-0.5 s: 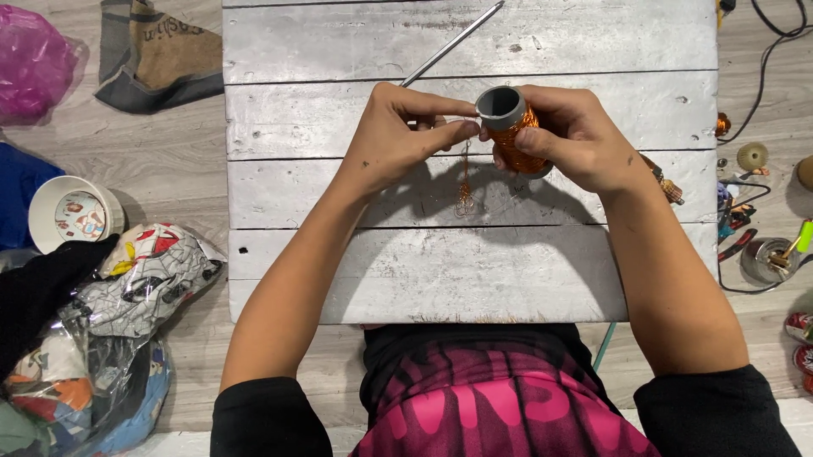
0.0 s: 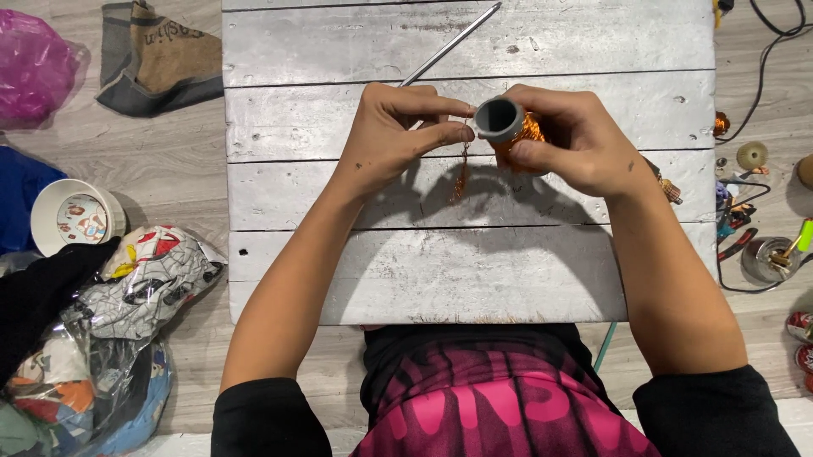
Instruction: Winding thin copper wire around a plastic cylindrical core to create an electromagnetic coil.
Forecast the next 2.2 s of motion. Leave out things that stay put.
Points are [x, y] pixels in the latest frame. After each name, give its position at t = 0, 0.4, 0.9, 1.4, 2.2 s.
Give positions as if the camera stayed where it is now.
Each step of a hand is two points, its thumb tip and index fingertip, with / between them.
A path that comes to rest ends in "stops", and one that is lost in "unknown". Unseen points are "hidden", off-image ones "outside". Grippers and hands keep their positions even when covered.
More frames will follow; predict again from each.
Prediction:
gray plastic tube wound with copper wire: [511, 132] [513, 128] [516, 121] [528, 111] [525, 118]
tangled strand of thin copper wire: [461, 179] [455, 177] [421, 162] [449, 145] [439, 159]
left hand: [475, 134]/[474, 113] [469, 134]/[469, 112] [452, 94]/[470, 97] [460, 111]/[479, 100] [476, 127]/[476, 113]
right hand: [509, 144]/[488, 132] [499, 149]/[481, 113] [513, 124]/[488, 117] [530, 116]/[498, 93] [533, 126]/[498, 101]

